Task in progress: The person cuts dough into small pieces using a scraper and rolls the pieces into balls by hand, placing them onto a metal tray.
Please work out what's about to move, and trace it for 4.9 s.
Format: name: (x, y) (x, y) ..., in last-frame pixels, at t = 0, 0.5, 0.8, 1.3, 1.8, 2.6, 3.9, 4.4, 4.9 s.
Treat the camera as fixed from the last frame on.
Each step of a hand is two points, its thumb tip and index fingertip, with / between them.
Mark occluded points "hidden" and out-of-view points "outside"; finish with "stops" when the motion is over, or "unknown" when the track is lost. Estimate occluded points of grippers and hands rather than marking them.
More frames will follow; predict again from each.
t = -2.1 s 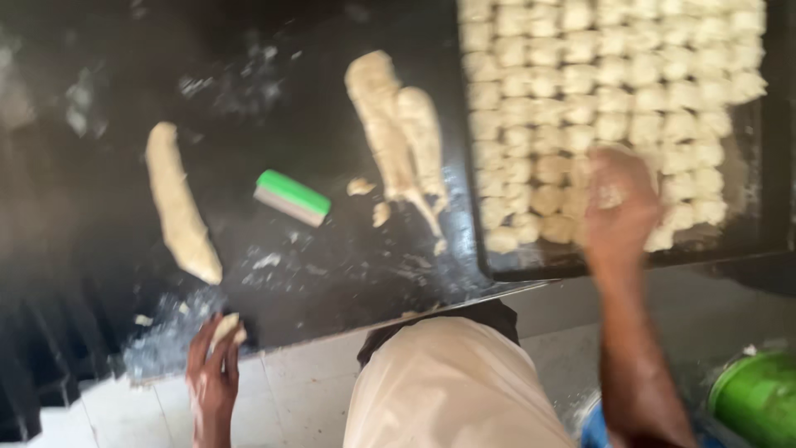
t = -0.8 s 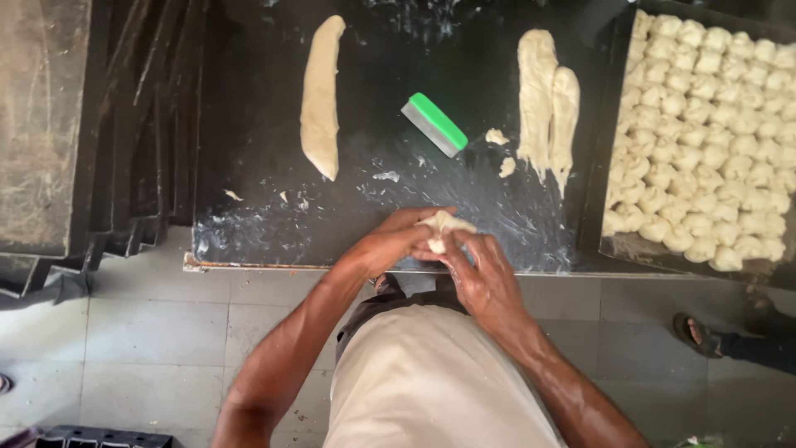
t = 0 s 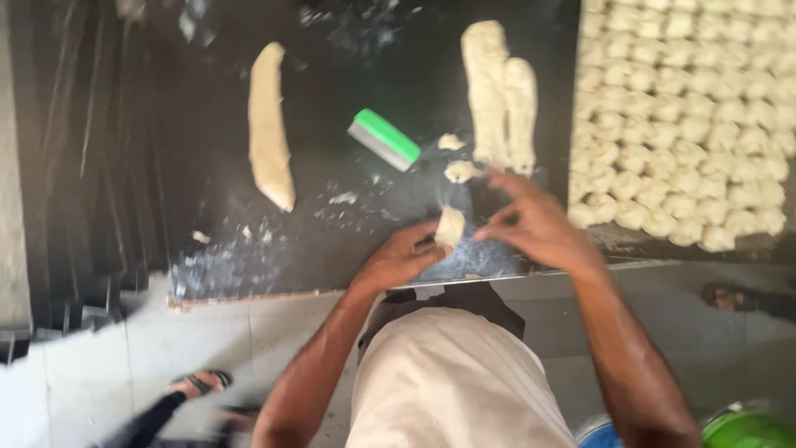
small dough piece: (449, 228) (562, 242) outside hidden hidden hidden hidden hidden hidden
long dough strip: (486, 90) (486, 90) (486, 90) (486, 90) (487, 111) (390, 258) (392, 244) (352, 239) (338, 249)
short dough strip: (521, 112) (521, 112) (521, 112) (521, 112) (514, 149) (495, 253) hidden hidden hidden
left hand: (446, 249)/(448, 226) (540, 243)/(568, 231) (534, 167)/(554, 153) (434, 129)/(442, 101) (476, 115)/(477, 81) (298, 277)/(282, 257) (279, 281)/(288, 252) (225, 277)/(233, 252) (208, 288)/(181, 248)
right hand: (483, 247)/(474, 198) (557, 242)/(560, 224) outside (657, 120)/(662, 89) (486, 139)/(511, 110) (521, 250)/(531, 222) (359, 287)/(382, 225) (228, 326)/(254, 249) (269, 169)/(271, 139)

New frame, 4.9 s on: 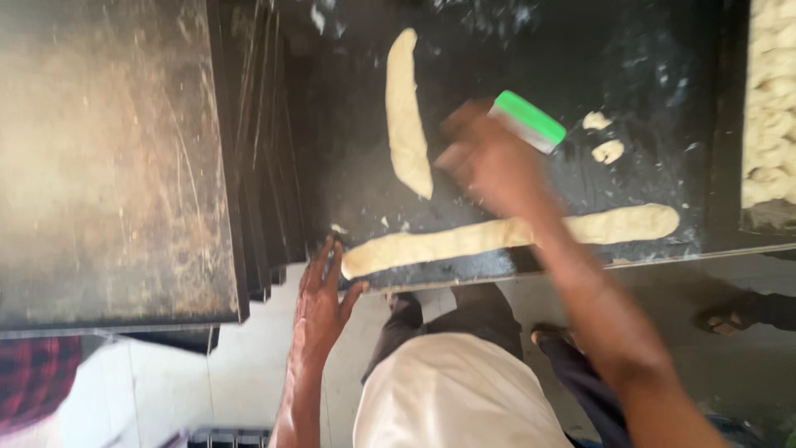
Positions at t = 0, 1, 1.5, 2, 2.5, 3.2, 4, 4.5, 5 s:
green-handled dough scraper: (527, 121) (410, 221) (504, 191) (578, 179) (676, 185) (594, 114) stops
small dough piece: hidden (388, 267) (371, 280) (429, 254) (451, 250) (526, 216) (566, 219) (649, 213) outside
left hand: (365, 285)/(338, 244) (365, 279)/(375, 257) (372, 283)/(382, 270) (442, 267)/(436, 240) (460, 255)/(447, 236) (529, 218)/(529, 214) (549, 239)/(569, 220) (625, 212)/(640, 214) (726, 147)/(743, 137)
right hand: (450, 159)/(454, 128) (400, 239)/(403, 212) (495, 213)/(510, 186) (574, 195)/(595, 169) (661, 193)/(680, 167) (678, 245)/(673, 225) (567, 245)/(582, 210) (644, 244)/(655, 223) outside

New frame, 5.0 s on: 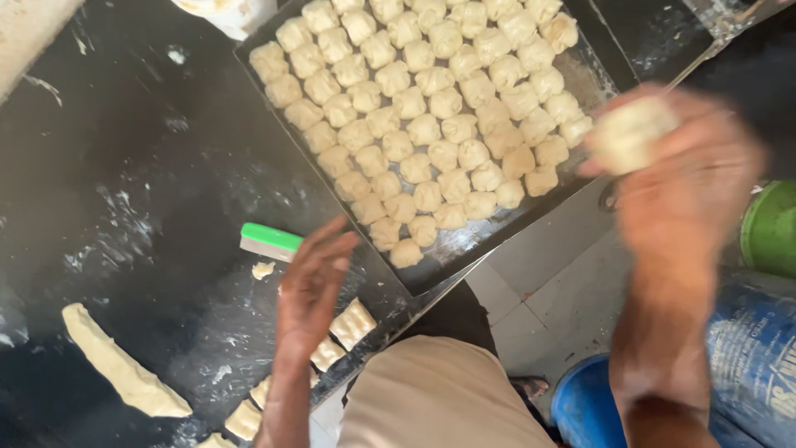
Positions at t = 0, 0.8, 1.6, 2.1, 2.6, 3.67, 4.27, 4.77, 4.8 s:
square dough piece: (286, 392) (286, 392) (286, 392) (286, 392) (286, 392) (286, 392) (280, 376) (248, 407) (248, 410)
square dough piece: (327, 353) (315, 369) (232, 314) (245, 399) (262, 408) (624, 163) hidden hidden hidden
flat dough piece: (353, 324) (341, 346) (212, 324) stops
small dough scrap: (270, 316) (270, 316) (270, 316) (270, 316) (270, 316) (270, 316) (270, 316) (238, 447) (238, 447)
left hand: (346, 261)/(353, 243) (328, 384)/(329, 362) (239, 312)/(233, 295) (259, 391)/(265, 353) (284, 410)/(270, 382) (307, 293)/(311, 273) (295, 389)/(290, 369) (256, 399)/(258, 371) (257, 403)/(258, 373)
right hand: (618, 145)/(626, 121) (362, 354)/(351, 349) (328, 338)/(311, 334) (267, 399)/(240, 390) (285, 396)/(276, 381) (621, 169)/(613, 152) (356, 253)/(347, 245) (256, 414)/(247, 405) (251, 419)/(241, 408)

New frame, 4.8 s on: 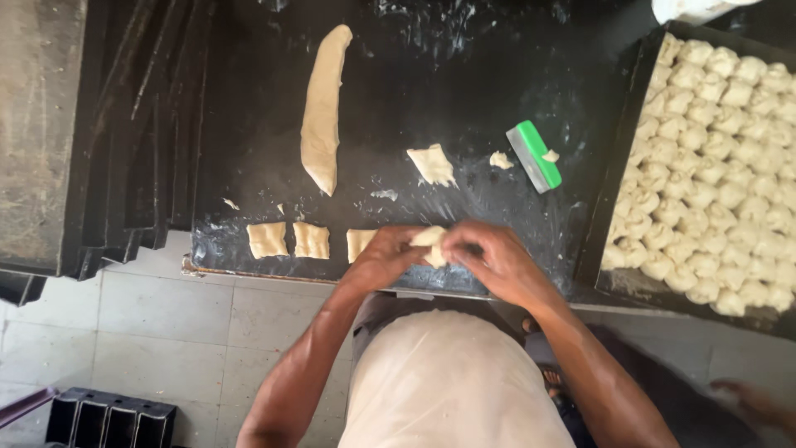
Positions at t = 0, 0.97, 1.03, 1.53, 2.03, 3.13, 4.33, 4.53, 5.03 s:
square dough piece: (423, 248) (423, 248) (423, 248) (423, 248) hidden (376, 238) (443, 245) (437, 241) (453, 241)
square dough piece: (430, 244) (483, 258) (485, 265) (564, 266) outside hidden hidden hidden hidden
small dough scrap: (500, 161) (500, 161) (500, 161) (500, 161) (500, 161) (486, 128) hidden hidden hidden
left hand: (427, 246)/(433, 227) (481, 257)/(493, 240) (483, 254)/(492, 245) (544, 260)/(553, 264) (591, 212)/(598, 195) (376, 244)/(381, 229) (447, 245)/(458, 238) (430, 239)/(452, 221) (442, 247)/(451, 231)
right hand: (452, 252)/(448, 238) (489, 279)/(488, 262) (501, 304)/(491, 288) (564, 293)/(576, 273) outside (488, 138)/(485, 118) (447, 253)/(447, 232) (442, 259)/(447, 245) (480, 322)/(471, 315)

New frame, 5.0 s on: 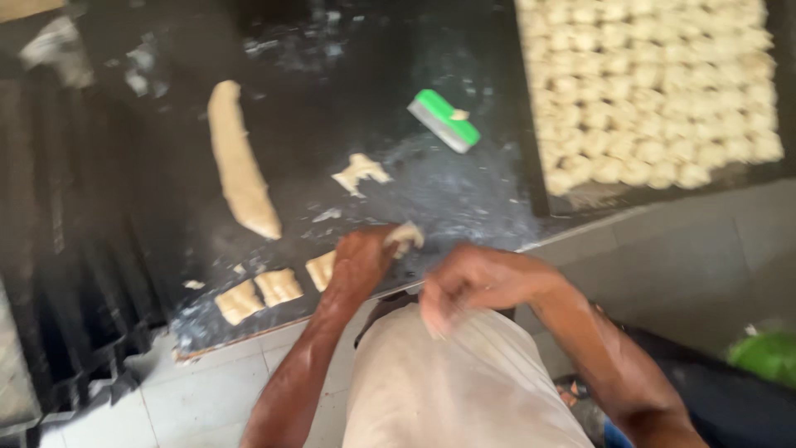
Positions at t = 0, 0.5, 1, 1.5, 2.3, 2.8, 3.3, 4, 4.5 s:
square dough piece: (321, 270) (321, 270) (321, 270) (321, 270) (338, 270) (311, 258) (385, 259) (392, 248) (449, 230)
square dough piece: (405, 236) (497, 216) (485, 202) (534, 202) hidden hidden hidden hidden hidden
flat dough piece: (361, 172) (361, 172) (361, 172) (361, 172) (361, 172) (383, 176) hidden hidden hidden
left hand: (403, 245)/(406, 227) (460, 239)/(463, 217) (465, 225)/(458, 205) (499, 231)/(513, 214) (339, 290)/(347, 276) (305, 266)/(296, 241) (380, 263)/(388, 230) (391, 256)/(390, 231) (444, 232)/(457, 227)
right hand: (447, 302)/(437, 299) (488, 249)/(491, 214) (513, 182)/(501, 172) (521, 231)/(523, 206) (558, 164)/(556, 153) (392, 181)/(388, 174) (377, 259)/(373, 246) (410, 269)/(402, 260) (462, 257)/(455, 234)

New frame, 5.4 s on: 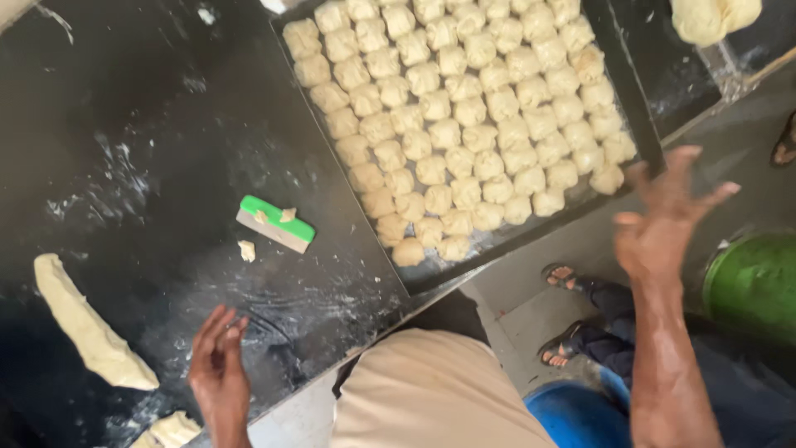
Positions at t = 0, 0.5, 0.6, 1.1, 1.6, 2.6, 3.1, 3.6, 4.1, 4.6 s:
left hand: (231, 332)/(231, 316) (226, 402)/(230, 401) (243, 432)/(239, 422) (277, 430)/(271, 420) (207, 318)/(195, 306) (226, 307)/(213, 295) (224, 298)/(209, 287) (219, 286)/(203, 276) stops
right hand: (606, 205)/(677, 157) (311, 4)/(312, 8) outside outside (427, 141)/(432, 145) (499, 51)/outside (415, 102)/(430, 36) (405, 114)/(407, 62) (397, 115)/(400, 65) (394, 117)/(400, 65)

